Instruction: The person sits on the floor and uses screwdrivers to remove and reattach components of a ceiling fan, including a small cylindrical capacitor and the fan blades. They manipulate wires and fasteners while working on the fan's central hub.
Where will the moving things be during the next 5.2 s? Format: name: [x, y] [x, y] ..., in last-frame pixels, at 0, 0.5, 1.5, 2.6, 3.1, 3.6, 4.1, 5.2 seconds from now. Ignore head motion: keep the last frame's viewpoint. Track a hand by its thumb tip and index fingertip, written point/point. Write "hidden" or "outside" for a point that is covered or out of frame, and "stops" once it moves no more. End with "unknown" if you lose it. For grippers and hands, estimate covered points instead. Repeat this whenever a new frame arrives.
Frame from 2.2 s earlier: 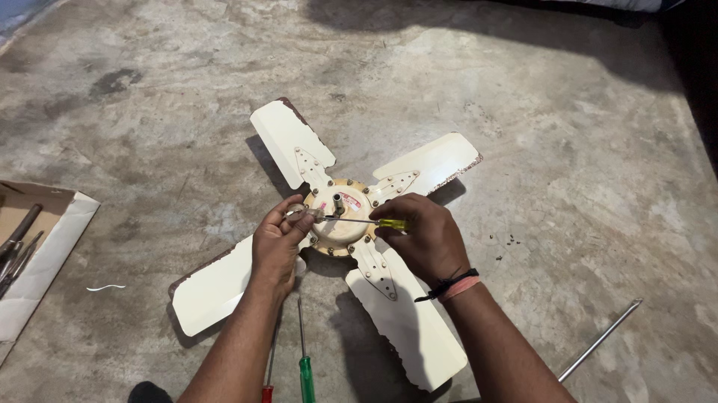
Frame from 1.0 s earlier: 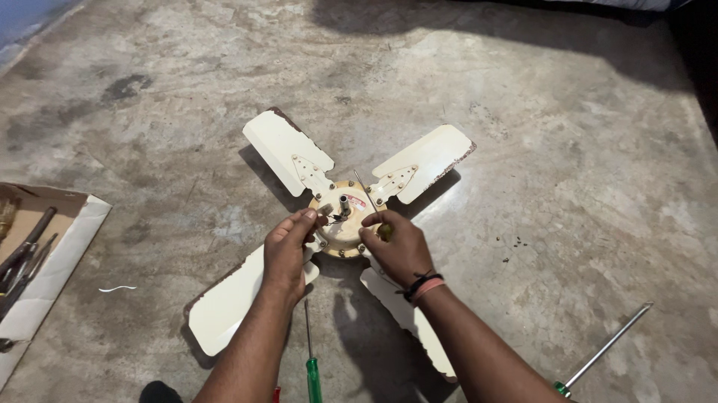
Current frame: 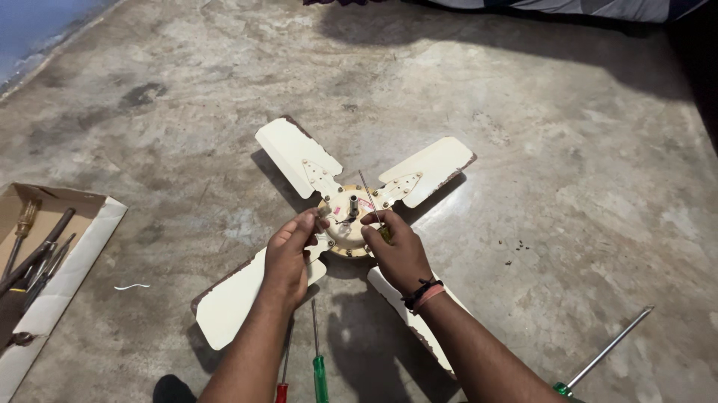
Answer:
yellow-handled screwdriver: [377, 217] [392, 221] [394, 263] [398, 280] [398, 269] [395, 268] [400, 263] [390, 265]
small terminal connector bracket: [323, 215] [335, 236] [356, 267] [361, 287] [363, 279] [364, 280] [365, 271] [362, 274]
left hand: [308, 217]/[319, 212] [327, 240]/[336, 219] [350, 287]/[343, 253] [362, 295]/[374, 273] [364, 299]/[357, 271] [363, 303]/[358, 275] [355, 278]/[367, 262] [355, 281]/[361, 269]
right hand: [365, 229]/[365, 224] [382, 238]/[377, 230] [373, 283]/[376, 258] [371, 309]/[373, 272] [378, 296]/[376, 263] [378, 290]/[369, 260] [379, 279]/[376, 265] [371, 281]/[373, 279]

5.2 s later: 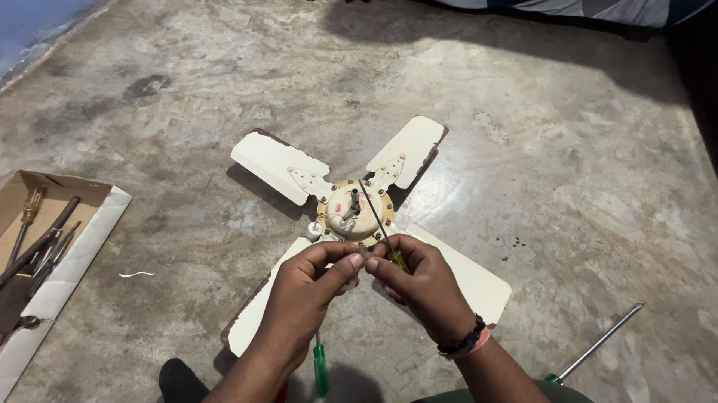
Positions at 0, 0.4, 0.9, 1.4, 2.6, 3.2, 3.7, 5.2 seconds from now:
yellow-handled screwdriver: [390, 247] [400, 246] [404, 255] [403, 258] [473, 203] [501, 230] [505, 213] [406, 239]
small terminal connector bracket: [363, 255] [370, 259] [371, 268] [372, 268] [370, 256] [366, 254] [372, 257] [367, 253]
left hand: [356, 260]/[362, 252] [355, 261]/[368, 250] [360, 273]/[373, 254] [363, 275]/[374, 257] [366, 263]/[370, 246] stops
right hand: [371, 262]/[373, 261] [373, 274]/[382, 260] [377, 287]/[389, 266] [378, 287]/[388, 268] [468, 204]/[459, 204] [496, 239]/[499, 235] [488, 217]/[493, 220] [379, 259]/[376, 252]

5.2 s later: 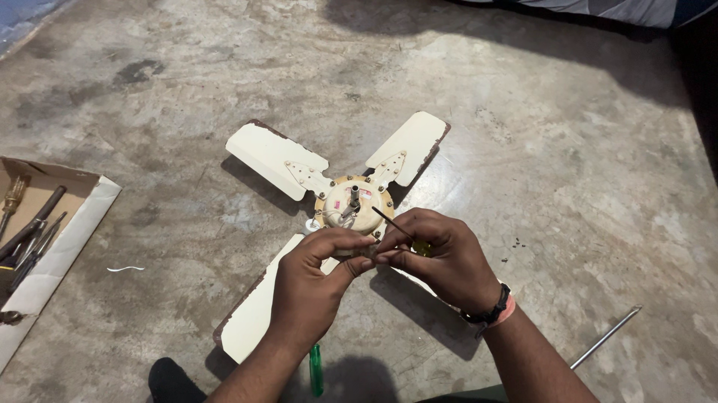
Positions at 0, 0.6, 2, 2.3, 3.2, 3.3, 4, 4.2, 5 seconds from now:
yellow-handled screwdriver: [413, 240] [407, 247] [412, 244] [414, 235] [405, 242] [405, 242] [403, 241] [401, 242] [433, 223]
right hand: [384, 259]/[382, 252] [382, 265]/[384, 251] [386, 265]/[384, 251] [387, 256]/[384, 242] [376, 259]/[378, 243] [377, 259]/[378, 245] [376, 258]/[379, 242] [380, 260]/[382, 244] [403, 234]/[395, 222]

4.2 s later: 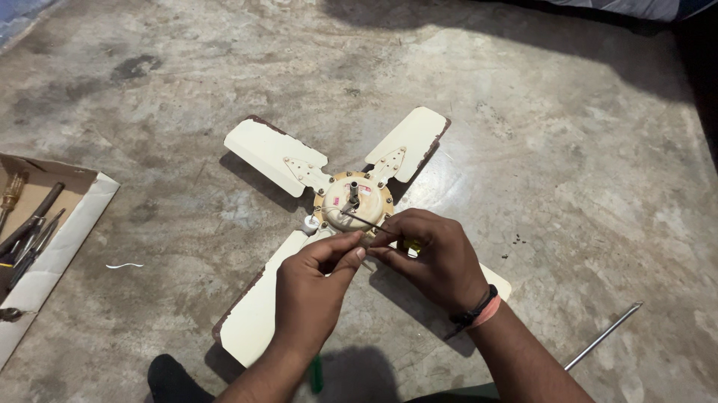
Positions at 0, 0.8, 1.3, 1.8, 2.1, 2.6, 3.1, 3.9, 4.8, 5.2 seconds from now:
yellow-handled screwdriver: [402, 238] [433, 220] [431, 222] [435, 218] [429, 228] [424, 227] [426, 229] [422, 239] [419, 240] [416, 246]
small terminal connector bracket: [366, 242] [376, 249] [377, 251] [381, 253] [385, 254] [382, 251] [383, 256] [382, 260] [378, 261] [374, 261]
left hand: [361, 254]/[359, 238] [359, 254]/[368, 239] [364, 255]/[365, 238] [371, 264]/[370, 254] [375, 276]/[372, 268] [370, 274]/[369, 269] [372, 266]/[368, 261] [373, 267]/[364, 261] [370, 272]/[367, 263] [365, 266]/[361, 259]
right hand: [380, 256]/[382, 241] [404, 231]/[395, 218] [401, 243]/[394, 231] [406, 242]/[399, 231] [401, 247]/[395, 241] [400, 249]/[393, 238] [397, 256]/[393, 249] [398, 258]/[388, 251] [395, 263]/[387, 254] [393, 266]/[385, 256]

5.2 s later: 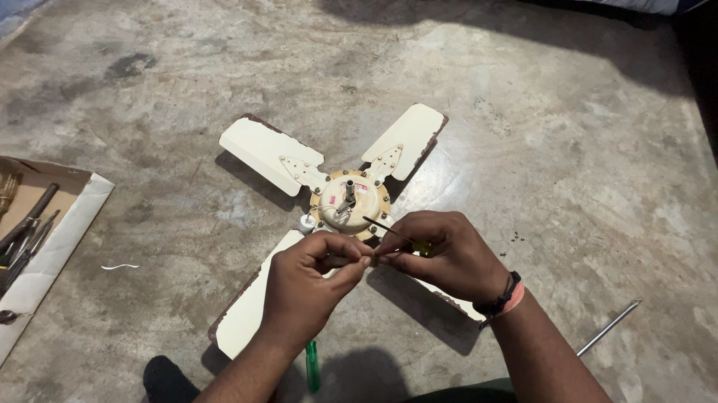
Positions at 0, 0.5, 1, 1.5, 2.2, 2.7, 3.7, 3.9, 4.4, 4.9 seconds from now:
yellow-handled screwdriver: [414, 243] [405, 241] [402, 241] [405, 234] [409, 233] [404, 235] [523, 222] [540, 230] [529, 239] [539, 240]
small terminal connector bracket: [371, 259] [365, 253] [369, 256] [371, 250] [362, 254] [364, 255] [491, 222] [511, 223] [511, 231] [515, 228]
left hand: [363, 263]/[359, 257] [356, 255]/[350, 246] [357, 257]/[352, 249] [363, 258]/[365, 241] [371, 263]/[369, 244] [362, 257]/[367, 246] [483, 227]/[476, 209] [503, 221]/[503, 208] stops
right hand: [390, 264]/[382, 253] [381, 279]/[374, 248] [377, 269]/[374, 248] [377, 266]/[377, 245] [383, 258]/[379, 239] [380, 253]/[370, 244] [499, 238]/[499, 226] [517, 240]/[514, 232] [509, 245]/[514, 242] [530, 239]/[534, 228]

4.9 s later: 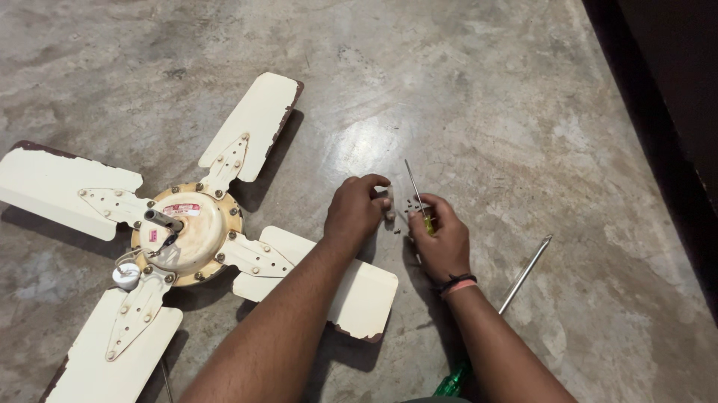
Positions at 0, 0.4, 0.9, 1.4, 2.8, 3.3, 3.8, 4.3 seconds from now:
yellow-handled screwdriver: [424, 213] [425, 218] [417, 211] [418, 212] [341, 211] [228, 277] [228, 272] [227, 279]
small terminal connector bracket: [389, 209] [394, 208] [391, 205] [391, 206] hidden [368, 236] stops
white cylindrical capacitor: [127, 274] [127, 274] [127, 274] [127, 274] [127, 274] [127, 274] [112, 275] [76, 275]
left hand: [387, 200]/[386, 185] [390, 201]/[387, 187] [389, 200]/[389, 187] [388, 198]/[388, 186] [305, 262]/[287, 221] [91, 333]/[75, 302] [123, 291]/[113, 266] [84, 277]/[71, 258]
right hand: [414, 215]/[418, 199] [403, 221]/[409, 207] [403, 217]/[404, 209] [404, 216]/[406, 208] [327, 228]/[328, 216] [221, 297]/[219, 270] [218, 294]/[224, 282] [228, 302]/[230, 293]

